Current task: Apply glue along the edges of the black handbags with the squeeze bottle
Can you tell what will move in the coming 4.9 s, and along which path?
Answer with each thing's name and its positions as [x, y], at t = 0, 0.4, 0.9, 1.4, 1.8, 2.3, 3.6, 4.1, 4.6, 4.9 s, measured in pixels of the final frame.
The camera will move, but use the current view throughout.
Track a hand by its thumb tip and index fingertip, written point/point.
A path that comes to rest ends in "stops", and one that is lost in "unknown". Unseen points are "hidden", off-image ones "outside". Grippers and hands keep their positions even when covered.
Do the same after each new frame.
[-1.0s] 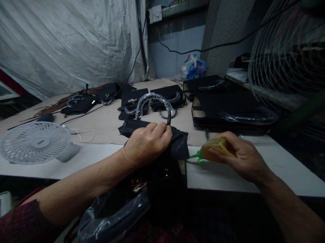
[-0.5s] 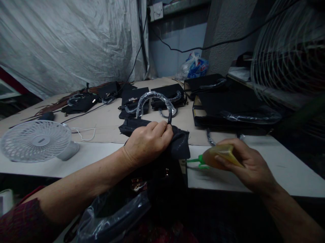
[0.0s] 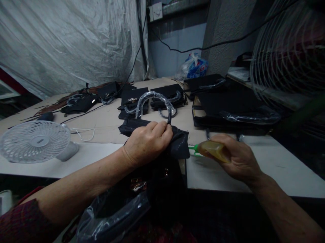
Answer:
glue squeeze bottle with green nozzle: [212, 151] [208, 150] [217, 151] [220, 164] [221, 165] [223, 174] [227, 184] [226, 186] [222, 178] [221, 169]
black handbag with plastic-wrapped handles: [154, 162] [156, 162] [155, 163] [154, 166] [155, 168] [155, 171] [156, 174] [154, 179] [157, 170] [160, 168]
left hand: [164, 131]/[168, 129] [165, 130]/[169, 128] [165, 130]/[169, 128] [166, 132]/[169, 131] [168, 134]/[170, 132] [168, 137]/[171, 133] [165, 143]/[170, 138] [162, 152]/[171, 143] [155, 140]/[167, 125] [152, 152]/[165, 137]
right hand: [209, 152]/[209, 145] [205, 150]/[207, 146] [209, 153]/[211, 145] [215, 165]/[216, 157] [213, 161]/[215, 155] [218, 170]/[218, 162] [222, 181]/[220, 170] [220, 179]/[220, 173] [219, 178]/[220, 169] [217, 168]/[220, 160]

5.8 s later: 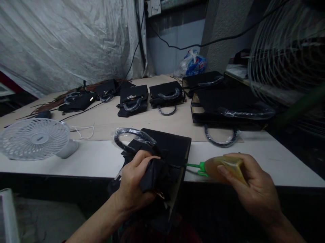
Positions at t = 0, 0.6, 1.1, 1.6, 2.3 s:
glue squeeze bottle with green nozzle: [223, 169] [224, 186] [223, 185] [227, 171] [226, 180]
right hand: [219, 163]/[223, 159] [220, 180]/[221, 171] [219, 178]/[220, 168] [220, 168]/[224, 160] [221, 176]/[224, 168]

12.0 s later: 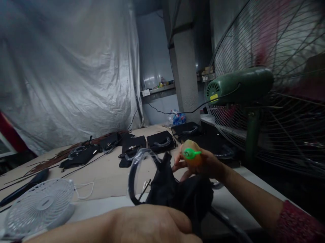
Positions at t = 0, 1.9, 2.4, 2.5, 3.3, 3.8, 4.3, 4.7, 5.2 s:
glue squeeze bottle with green nozzle: [191, 154] hidden hidden hidden [180, 170] [163, 163] [199, 168] [208, 178] [213, 186]
black handbag with plastic-wrapped handles: [175, 199] [154, 181] [153, 186] [148, 187] [147, 174] [139, 180] [134, 188] [137, 212] [142, 227]
left hand: outside [143, 166]/[144, 170] [140, 183]/[151, 169] [151, 179]/[155, 169] [137, 166]/[137, 163] [152, 172]/[147, 164] [124, 161]/[126, 159] [148, 183]/[145, 164] [161, 182]/[161, 180]

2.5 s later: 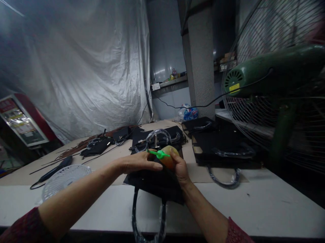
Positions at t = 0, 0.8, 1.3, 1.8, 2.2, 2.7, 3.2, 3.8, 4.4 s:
glue squeeze bottle with green nozzle: hidden [190, 166] [172, 157] [211, 165] [222, 176] [226, 185] [204, 183] [203, 178] [203, 178]
black handbag with plastic-wrapped handles: [156, 179] [155, 166] [148, 172] [143, 179] [146, 200] [151, 214] [154, 219] [157, 221] [158, 224]
left hand: [160, 171]/[164, 162] [146, 158]/[146, 156] [160, 165]/[156, 157] [134, 153]/[136, 151] [156, 175]/[154, 157] [170, 176]/[169, 174] [171, 177]/[170, 175] [173, 177]/[168, 173] [173, 179]/[167, 171]

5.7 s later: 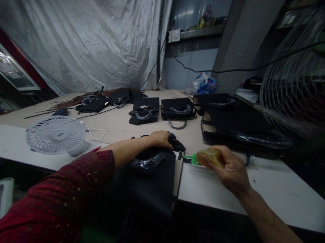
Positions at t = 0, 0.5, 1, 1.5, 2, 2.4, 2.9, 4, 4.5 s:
glue squeeze bottle with green nozzle: [209, 159] [210, 168] [212, 175] [213, 188] [216, 193] [216, 192] [214, 178] [207, 176] [208, 164]
black handbag with plastic-wrapped handles: [151, 184] [152, 184] [152, 183] [152, 182] [151, 182] [148, 178] [152, 152] [149, 162] [153, 156]
left hand: [173, 150]/[168, 140] [174, 149]/[169, 141] [174, 149]/[169, 141] [174, 149]/[170, 141] [175, 149]/[170, 142] [171, 149]/[170, 143] [167, 126]/[166, 118] [157, 132]/[161, 130] [162, 144]/[157, 143]
right hand: [204, 157]/[208, 154] [205, 164]/[206, 160] [205, 171]/[205, 166] [206, 186]/[205, 178] [211, 192]/[209, 181] [210, 188]/[210, 180] [208, 176]/[210, 168] [202, 172]/[205, 168] [204, 164]/[207, 157]

